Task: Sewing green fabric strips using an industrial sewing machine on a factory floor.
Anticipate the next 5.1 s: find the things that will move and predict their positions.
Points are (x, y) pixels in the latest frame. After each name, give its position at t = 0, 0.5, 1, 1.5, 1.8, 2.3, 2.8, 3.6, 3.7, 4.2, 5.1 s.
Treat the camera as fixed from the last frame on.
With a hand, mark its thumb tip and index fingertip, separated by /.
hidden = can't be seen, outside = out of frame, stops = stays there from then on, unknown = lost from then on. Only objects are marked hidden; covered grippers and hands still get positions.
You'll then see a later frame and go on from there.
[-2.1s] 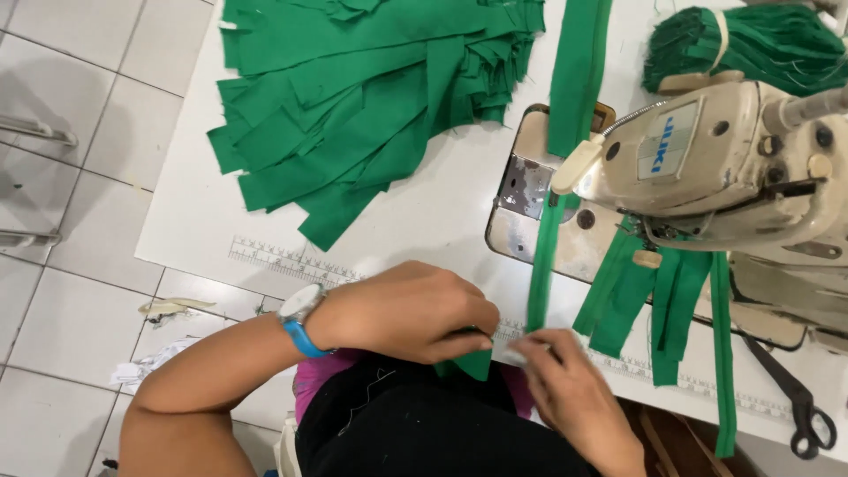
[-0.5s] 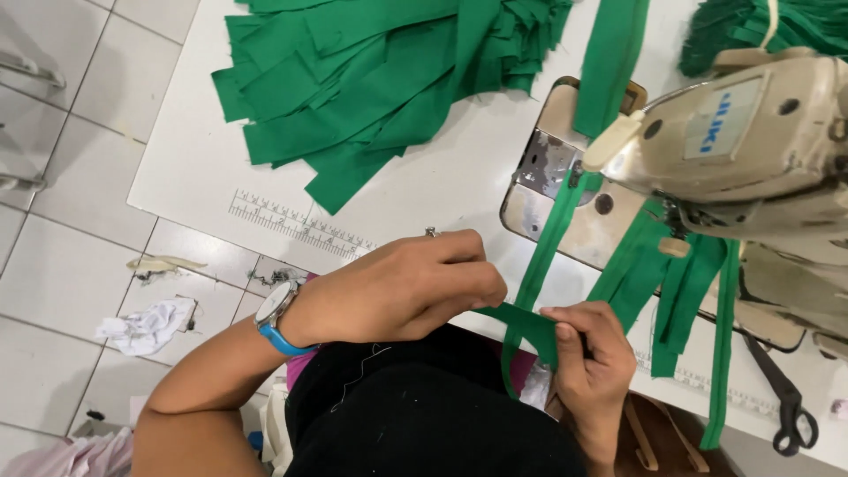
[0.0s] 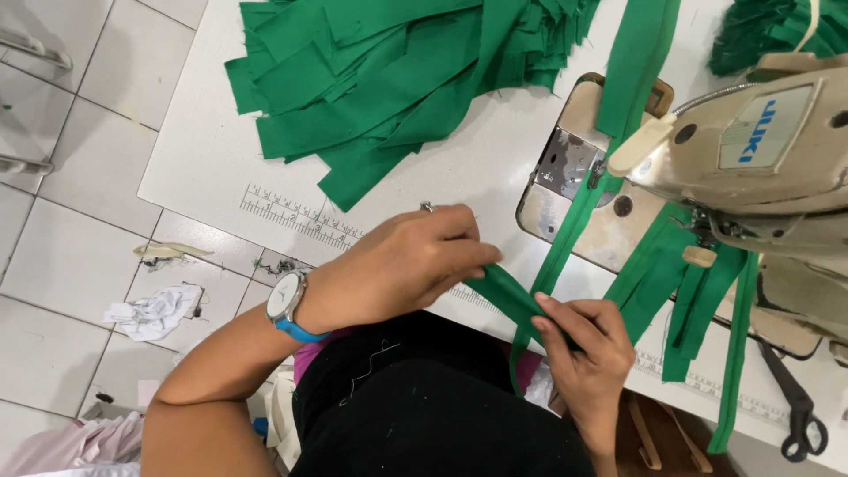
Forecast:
green fabric strip: (510, 297) (536, 242) (567, 261) (567, 261) (564, 277) (561, 269) (559, 268) (565, 267) (569, 261) (571, 259) (575, 284)
green zipper tape: (549, 272) (549, 272) (549, 272) (549, 272) (549, 272) (560, 270) (557, 269) (567, 267) (574, 261) (572, 258) (579, 290)
left hand: (481, 271)/(497, 260) (545, 184)/(557, 185) (590, 199)/(601, 188) (594, 183)/(592, 187) (583, 204)/(580, 200) (589, 204)/(592, 188) (594, 202)/(583, 196) (597, 197)/(582, 195) (596, 194)/(580, 193) (594, 192)/(569, 197) (598, 235)/(618, 237)
right hand: (537, 316)/(545, 298) (551, 282)/(551, 266) (558, 288)/(556, 276) (558, 288)/(555, 274) (592, 260)/(595, 241) (581, 238)/(589, 211) (576, 239)/(587, 212) (591, 238)/(601, 205) (614, 254)/(626, 225) outside/(825, 324) (578, 320)/(572, 318)

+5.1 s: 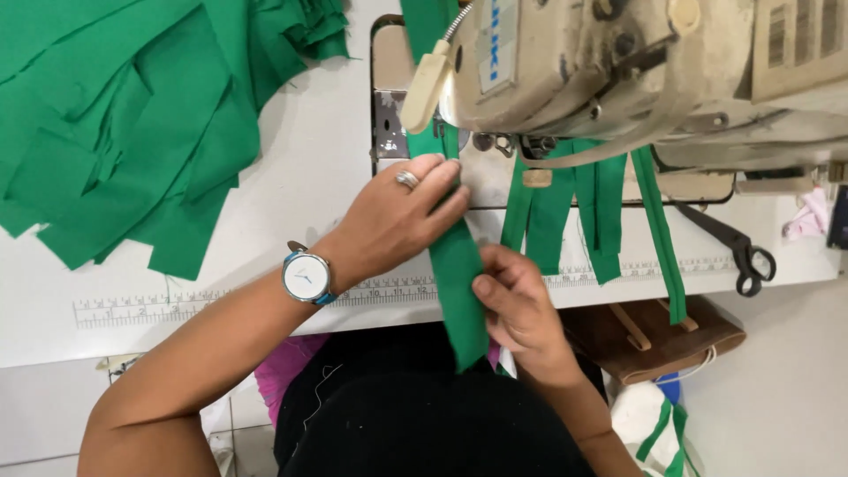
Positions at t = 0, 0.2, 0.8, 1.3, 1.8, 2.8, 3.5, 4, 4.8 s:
green fabric strip: (452, 249) (434, 239) (436, 233) (428, 207) (430, 161) (433, 127) (431, 121) (426, 83) (428, 85)
green zipper tape: (470, 245) (460, 237) (458, 229) (452, 215) (456, 200) (452, 165) (454, 153) (453, 132) (457, 134)
left hand: (447, 193)/(468, 185) (446, 181)/(451, 174) (457, 205)/(453, 197) (450, 175)/(442, 170) (446, 150)/(453, 154) (438, 152)/(431, 162) (450, 180)/(442, 179) (441, 149)/(444, 153) (451, 187)/(448, 189)
right hand: (473, 281)/(469, 280) (447, 292)/(446, 292) (445, 267)/(448, 255) (437, 248)/(453, 229) (438, 245)/(450, 222) (444, 226)/(463, 217) (443, 250)/(452, 237) (439, 220)/(444, 204) (443, 256)/(450, 239)

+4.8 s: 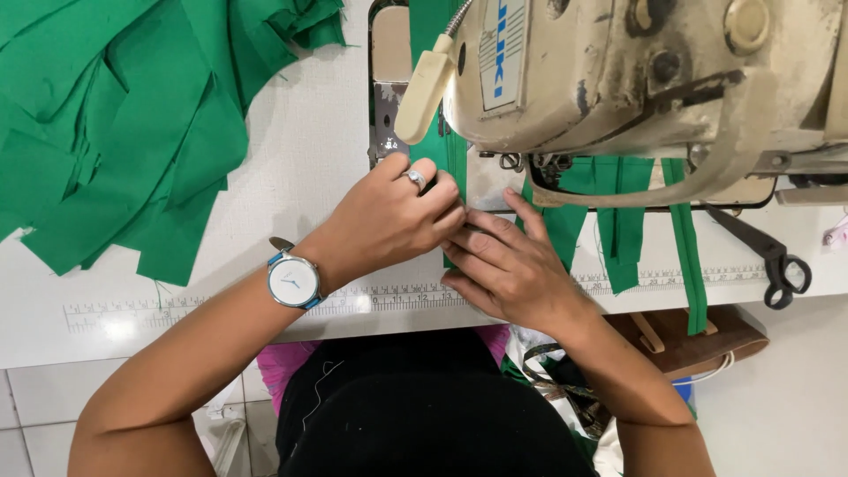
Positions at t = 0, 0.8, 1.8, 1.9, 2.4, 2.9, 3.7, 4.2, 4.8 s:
green fabric strip: (427, 86) (428, 62) (366, 8) (362, 3) outside (394, 8) (425, 31) (424, 22) outside
green zipper tape: (456, 146) (451, 137) (393, 61) (387, 54) (391, 25) (413, 40) (452, 57) (451, 29) (441, 5)
left hand: (450, 200)/(447, 201) (445, 190)/(443, 181) (404, 161)/(403, 182) (401, 157)/(397, 183) (390, 151)/(401, 174) (398, 160)/(410, 169) (437, 186)/(431, 187) (431, 177)/(421, 175) (415, 158)/(409, 157)
right hand: (439, 274)/(448, 255) (440, 257)/(444, 233) (443, 165)/(450, 163) (445, 164)/(452, 163) (467, 166)/(477, 158) (478, 188)/(475, 171) (458, 222)/(439, 205) (453, 211)/(431, 187) (495, 217)/(486, 190)

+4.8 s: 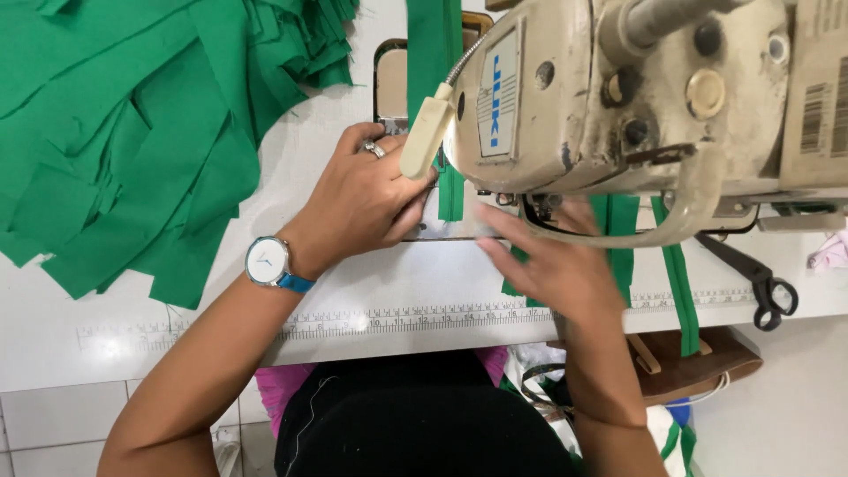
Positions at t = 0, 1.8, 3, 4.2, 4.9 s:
green fabric strip: (427, 46) hidden outside stops
green zipper tape: (452, 53) hidden outside stops
green zipper tape: (676, 262) (676, 262) (457, 286) (478, 274) (429, 289)
left hand: (426, 187)/(419, 186) (458, 156)/(474, 62) (444, 258)/(452, 248) (423, 234)/(422, 250) (374, 244)/(383, 252)
right hand: (501, 241)/(492, 218) outside (474, 210)/(458, 182) (665, 127)/(698, 118) (625, 293)/(625, 275)

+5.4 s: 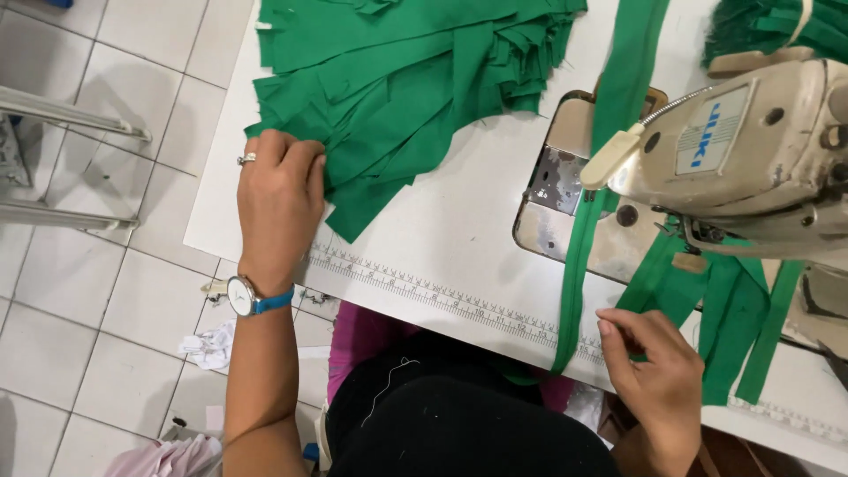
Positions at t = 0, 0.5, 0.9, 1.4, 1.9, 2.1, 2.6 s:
green fabric strip: hidden hidden (406, 53) (409, 51) (420, 167) (415, 259) (505, 324)
left hand: (319, 154)/(320, 154) (311, 162)/(302, 155) (327, 95)/(335, 71) (347, 90)/(342, 78) (400, 235)/(397, 246) (475, 346)/(461, 341) (481, 300)/(514, 285)
right hand: (607, 323)/(601, 317) (612, 321)/(607, 315) (603, 321)/(599, 314) (596, 317)/(591, 309) (558, 327)/(551, 312) (505, 367)/(498, 296) (531, 332)/(515, 308)

